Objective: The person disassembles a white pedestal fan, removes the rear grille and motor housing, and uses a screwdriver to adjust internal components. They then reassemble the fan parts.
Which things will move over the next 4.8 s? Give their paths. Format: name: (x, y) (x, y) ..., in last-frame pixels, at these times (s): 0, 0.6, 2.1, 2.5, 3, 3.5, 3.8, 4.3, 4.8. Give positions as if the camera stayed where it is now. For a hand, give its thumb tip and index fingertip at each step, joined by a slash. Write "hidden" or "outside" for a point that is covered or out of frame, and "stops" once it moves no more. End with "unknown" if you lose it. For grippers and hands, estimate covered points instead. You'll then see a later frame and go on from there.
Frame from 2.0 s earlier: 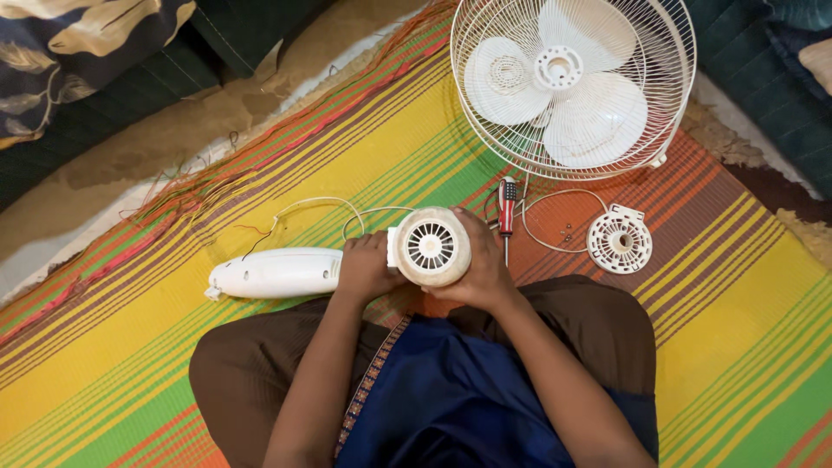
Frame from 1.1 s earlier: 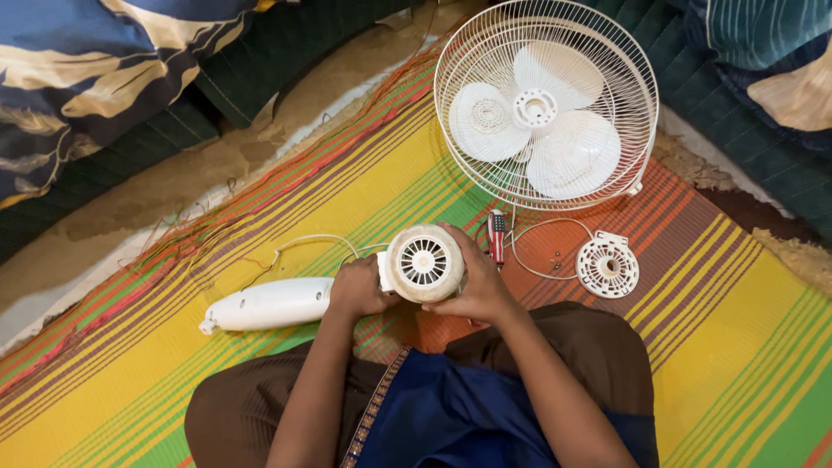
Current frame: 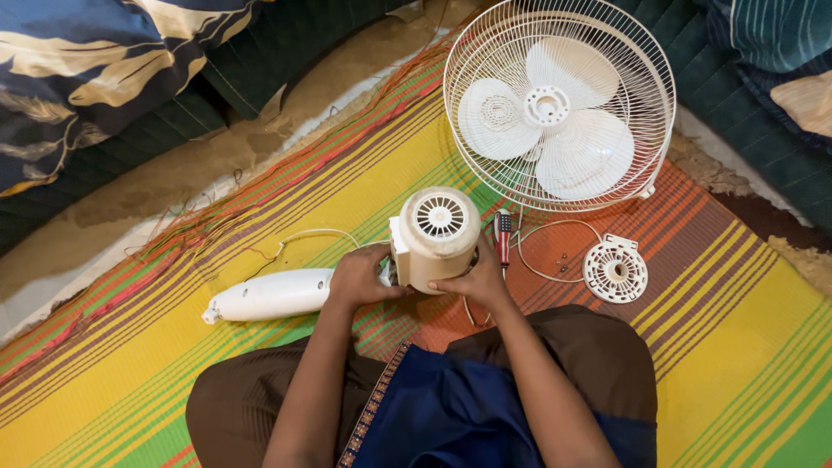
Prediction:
white cylindrical motor housing: (437, 241) (693, 214) (659, 251) stops
fan motor with white neck: (315, 290) (318, 285) (337, 279) (336, 283) (321, 272) (316, 274) (312, 267) (307, 269) (311, 286)
screwdriver with flag-pattern handle: (503, 248) (503, 248) (503, 248) (503, 248) (503, 248) (503, 248) (491, 239) (493, 250) (485, 264)
left hand: (407, 292)/(397, 249) (395, 282)/(388, 252) (392, 267)/(396, 240) (410, 293)/(400, 251) (385, 254)/(383, 247) (376, 251)/(378, 240) (378, 254)/(374, 232) (395, 194)/(385, 206) (419, 229)/(386, 215)
right hand: (431, 284)/(456, 224) (655, 232)/(695, 218) (561, 395)/(587, 374) (556, 445)/(571, 420) (473, 374)/(482, 343) (480, 275)/(490, 255) (478, 258)/(491, 239) (469, 239)/(490, 208) (475, 252)/(482, 216)

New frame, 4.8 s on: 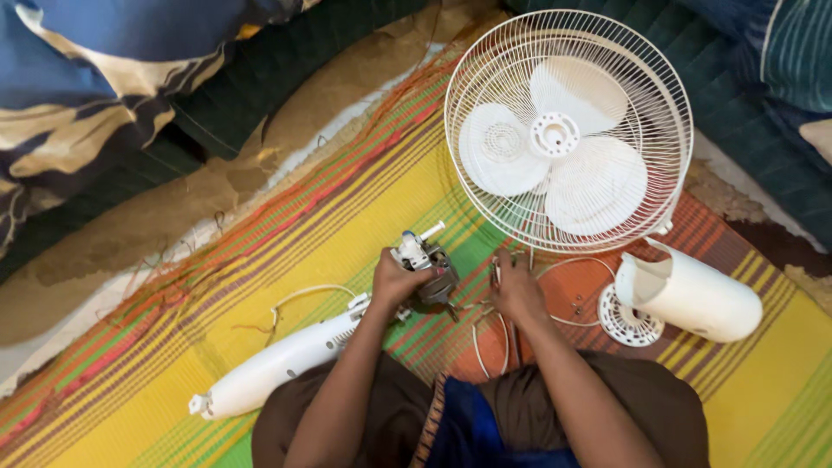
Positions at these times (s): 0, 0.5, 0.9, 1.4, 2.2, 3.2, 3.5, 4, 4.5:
fan motor with white neck: (326, 339) (335, 341) (333, 343) (337, 335) (332, 323) (333, 315) (331, 319) (324, 319) (334, 318)
screwdriver with flag-pattern handle: (504, 299) (515, 283) (560, 341) (527, 324) (488, 341) (504, 344) (513, 360) (474, 334) (482, 336)
left hand: (437, 271)/(399, 254) (456, 334)/(421, 281) (457, 330)/(419, 279) (461, 325)/(422, 276) (473, 340)/(443, 280) (465, 343)/(438, 279) (464, 341)/(431, 277) (460, 334)/(423, 280) (460, 320)/(423, 273)
right hand: (494, 289)/(500, 252) (509, 281)/(521, 252) (568, 321)/(616, 315) (541, 301)/(574, 300) (480, 351)/(505, 318) (562, 352)/(532, 281) (529, 358)/(554, 292) (479, 330)/(486, 275) (511, 328)/(505, 279)

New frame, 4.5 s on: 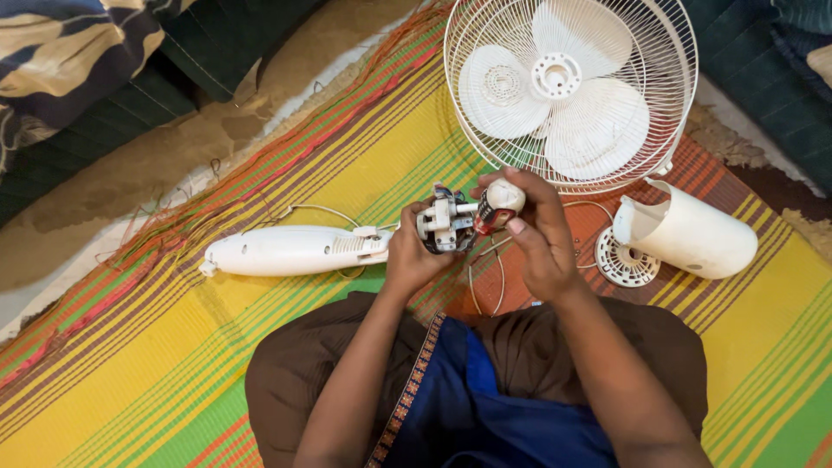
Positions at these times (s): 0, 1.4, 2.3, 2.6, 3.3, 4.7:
screwdriver with flag-pattern handle: (486, 220) (516, 225) (513, 298) (501, 286) stops
right hand: (512, 222)/(508, 172) (572, 236)/(566, 190) (470, 311)/(469, 289) (467, 286)/(473, 268) (466, 242)/(478, 240) (465, 243)/(465, 233)

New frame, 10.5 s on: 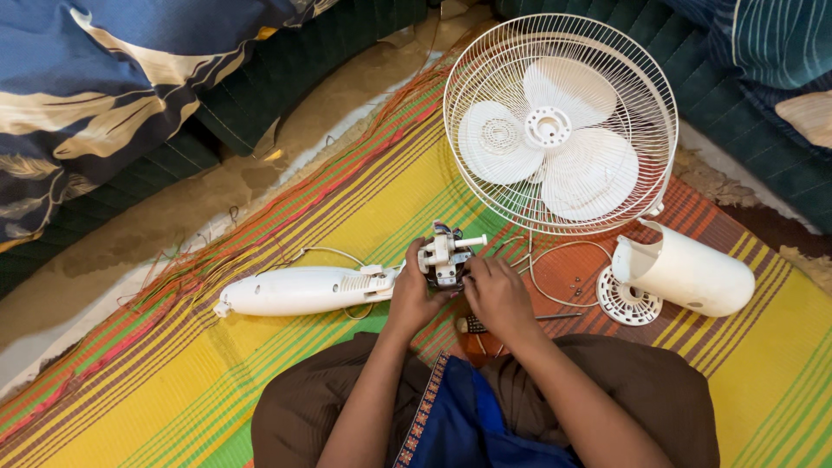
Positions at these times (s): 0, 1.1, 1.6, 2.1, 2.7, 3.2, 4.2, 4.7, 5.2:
right hand: (467, 281)/(470, 266) (468, 283)/(471, 265) (466, 280)/(472, 266) (467, 279)/(472, 266) (471, 283)/(475, 265) (469, 277)/(476, 265) (469, 277)/(471, 268) (471, 275)/(473, 263) (590, 261)/(592, 250)

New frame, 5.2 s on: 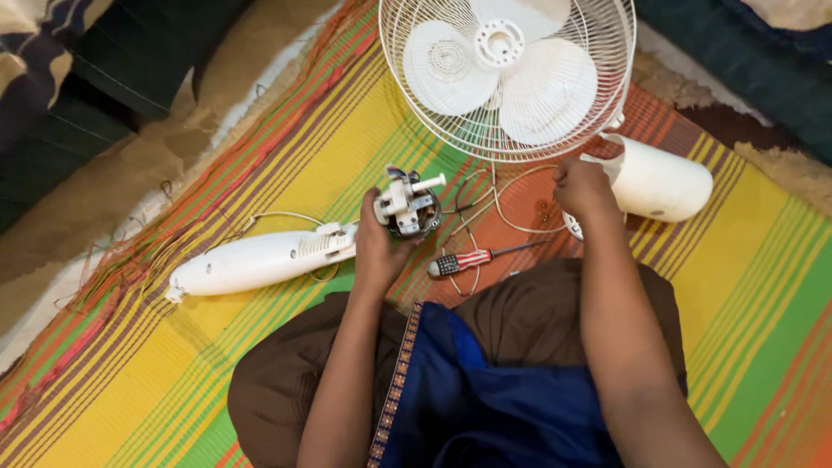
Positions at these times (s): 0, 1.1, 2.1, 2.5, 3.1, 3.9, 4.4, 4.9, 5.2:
screwdriver with flag-pattern handle: (478, 257) (474, 264) (381, 282) (376, 262) (372, 260) (371, 258) (364, 267) (369, 274) (328, 267)
left hand: (421, 240)/(372, 190) (402, 242)/(376, 202) (400, 233)/(381, 206) stops
right hand: (558, 188)/(559, 176) (465, 251)/(450, 237) (416, 234)/(437, 203) (415, 231)/(432, 211) (412, 233)/(429, 216) (415, 231)/(433, 214) (414, 243)/(418, 219) (403, 251)/(437, 224) (381, 223)/(399, 192)

